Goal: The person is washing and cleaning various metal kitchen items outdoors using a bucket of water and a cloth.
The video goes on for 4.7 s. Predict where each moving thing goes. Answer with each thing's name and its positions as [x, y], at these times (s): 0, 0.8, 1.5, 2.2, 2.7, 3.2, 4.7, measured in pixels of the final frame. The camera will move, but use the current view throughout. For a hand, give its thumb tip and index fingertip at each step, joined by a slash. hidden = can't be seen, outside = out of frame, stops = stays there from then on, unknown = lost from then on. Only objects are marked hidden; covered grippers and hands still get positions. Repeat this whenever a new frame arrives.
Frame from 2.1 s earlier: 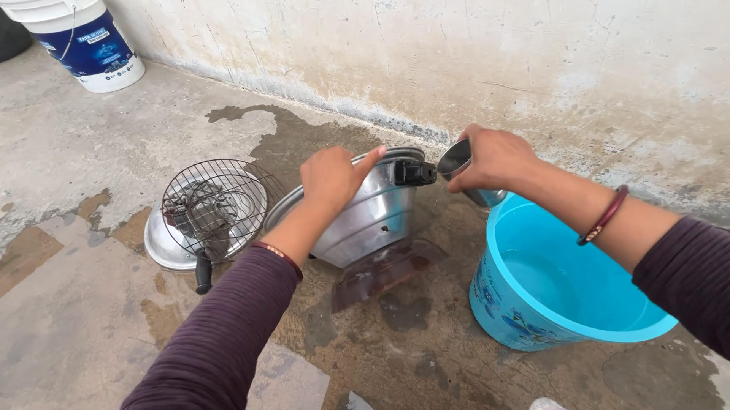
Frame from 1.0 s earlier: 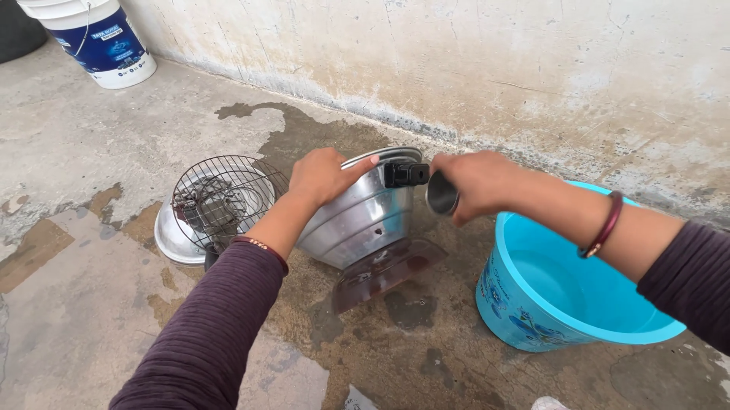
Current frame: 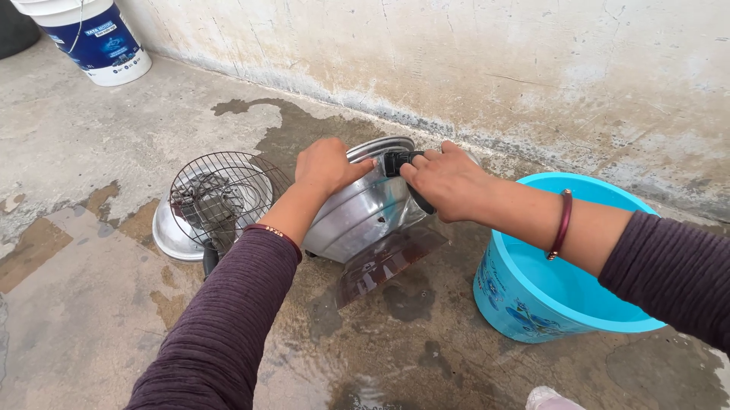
steel tumbler: [424, 196] [496, 168] [550, 233] hidden hidden [506, 249] [464, 136]
left hand: [374, 165]/[342, 168] [383, 173]/[346, 169] [403, 184]/[367, 170] [398, 184]/[362, 170] [397, 185]/[360, 172] [401, 176]/[362, 175] [390, 164]/[383, 156]
right hand: [446, 205]/[416, 179] [492, 184]/[485, 144] [542, 245]/[524, 217] [510, 287]/[510, 273] [503, 288]/[507, 291] [504, 272]/[495, 238] [453, 159]/[459, 107]

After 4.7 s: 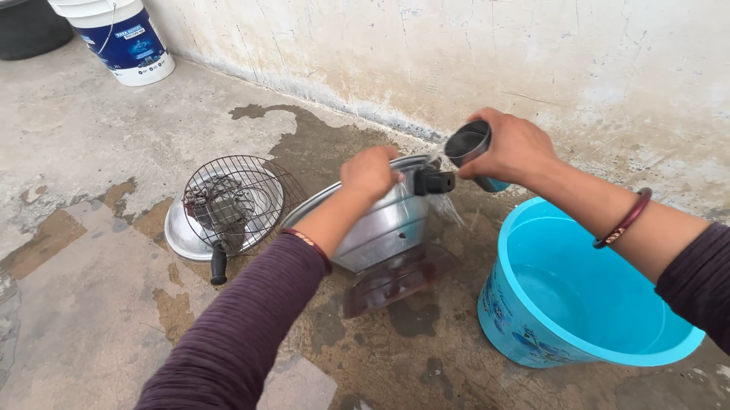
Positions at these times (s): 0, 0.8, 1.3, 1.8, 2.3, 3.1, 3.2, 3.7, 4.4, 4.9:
aluminium cooker bowl with brown base: [380, 230] [370, 235] [362, 247] [364, 238] [354, 223] [367, 210] [365, 221] [353, 256] stops
steel tumbler: [477, 155] [446, 163] [477, 181] [444, 196] [473, 188] [491, 189] [496, 188] [489, 189] [445, 194] [536, 187]
left hand: [402, 178]/[396, 170] [367, 198]/[390, 183] [420, 194]/[383, 190] [411, 192]/[380, 181] [366, 177]/[345, 179] [374, 212]/[349, 211] [368, 244]/[349, 236] [347, 347]/[331, 322] [400, 208]/[407, 227] [490, 173]/[492, 198]
right hand: [465, 177]/[473, 126] [446, 201]/[442, 141] [473, 208]/[471, 157] [451, 223]/[442, 182] [467, 216]/[467, 166] [479, 210]/[491, 157] [484, 208]/[500, 156] [475, 207]/[495, 155] [442, 222]/[449, 162] [526, 206]/[525, 155]

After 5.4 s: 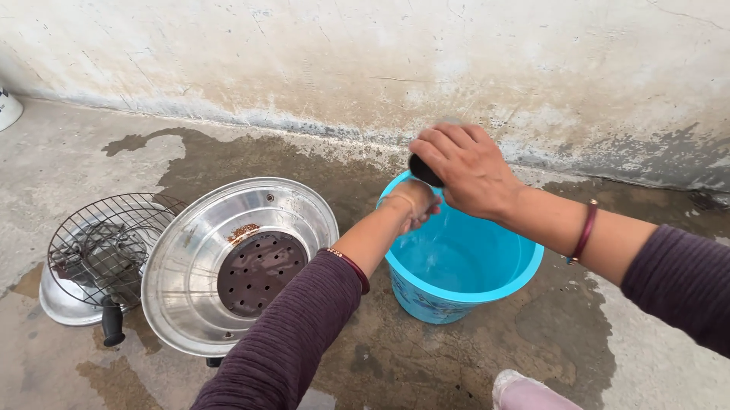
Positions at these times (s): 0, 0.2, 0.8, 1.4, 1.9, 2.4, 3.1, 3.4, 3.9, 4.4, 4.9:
aluminium cooker bowl with brown base: [245, 265] [245, 265] [245, 265] [245, 265] [245, 265] [266, 273] [4, 396] outside outside outside outside
steel tumbler: [429, 169] [448, 200] [463, 279] [456, 287] hidden hidden hidden hidden hidden hidden hidden
left hand: [435, 195]/[438, 202] [437, 218]/[439, 226] [416, 216]/[414, 218] [335, 218]/[336, 218] [211, 272]/[170, 259] [183, 294]/[179, 297] outside outside outside outside outside
right hand: [445, 180]/[412, 142] [454, 227]/[445, 187] [454, 285]/[452, 266] [413, 213]/[423, 208] [320, 202]/[353, 186] [346, 204]/[354, 209] [136, 234]/[144, 236] [54, 285]/[68, 281] outside/[14, 317] outside outside

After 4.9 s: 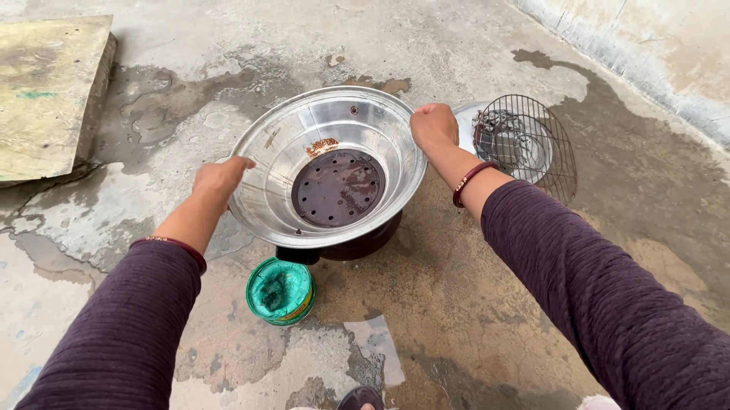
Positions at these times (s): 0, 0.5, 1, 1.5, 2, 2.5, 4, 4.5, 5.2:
aluminium cooker bowl with brown base: [332, 173] [327, 182] [331, 169] [344, 173] [350, 186] [349, 187] [358, 194] stops
left hand: [252, 167]/[224, 183] [231, 165]/[205, 182] [239, 147]/[232, 166] [276, 164]/[260, 181] [286, 174]/[275, 186] [297, 174]/[258, 169] [454, 141]/[421, 128] [466, 158]/[429, 134] [489, 168]/[445, 151]
right hand: [419, 119]/[414, 118] [426, 111]/[421, 106] [415, 114]/[415, 110] [416, 128]/[418, 123] [426, 148]/[426, 141] [410, 146]/[408, 130] [514, 154]/[550, 132] [545, 184]/[549, 194] [533, 182]/[541, 191]

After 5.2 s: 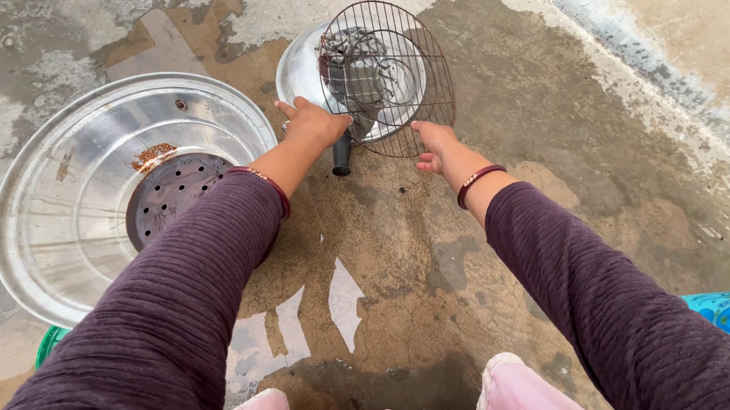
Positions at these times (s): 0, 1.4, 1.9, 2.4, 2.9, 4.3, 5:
round wire grill rack: [387, 79] [329, 41] [151, 173] [158, 207] [155, 211] [134, 218] [143, 223]
left hand: [349, 120]/[292, 102] outside/[139, 40] [62, 180]/[57, 188] [89, 222]/[74, 232] [106, 233]/[67, 237] [39, 231]/[7, 207] [55, 233]/[58, 213]
right hand: [413, 124]/[426, 130] outside [249, 96]/[264, 105] [238, 161]/[253, 125] [238, 160]/[239, 122] [195, 234]/[177, 198] [195, 248]/[181, 201]

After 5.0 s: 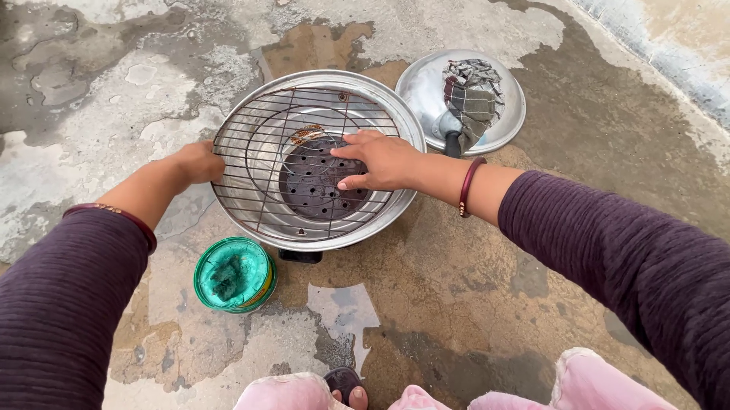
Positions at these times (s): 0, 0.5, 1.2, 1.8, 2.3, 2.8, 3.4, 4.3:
round wire grill rack: [306, 164] [306, 163] [318, 149] stops
domed metal lid with black handle: [461, 102] [461, 102] [461, 102] [465, 94] [526, 90] [584, 91] [681, 111] [693, 168]
checkered cloth: [472, 97] [472, 97] [472, 97] [480, 85] [585, 68] [694, 110] outside [691, 304]
left hand: [216, 168]/[215, 155] [263, 129]/[221, 102] [435, 124]/[431, 93] [439, 126]/[426, 102] [479, 88]/[434, 85] [543, 8]/[531, 40] [683, 34]/[653, 78] [713, 108]/[645, 148]
right hand: [343, 191]/[334, 153] [386, 127]/[393, 101] [463, 122]/[487, 109] [444, 150]/[445, 161] [579, 111]/[580, 123] [611, 237]/[614, 233] [710, 272]/[684, 265] outside

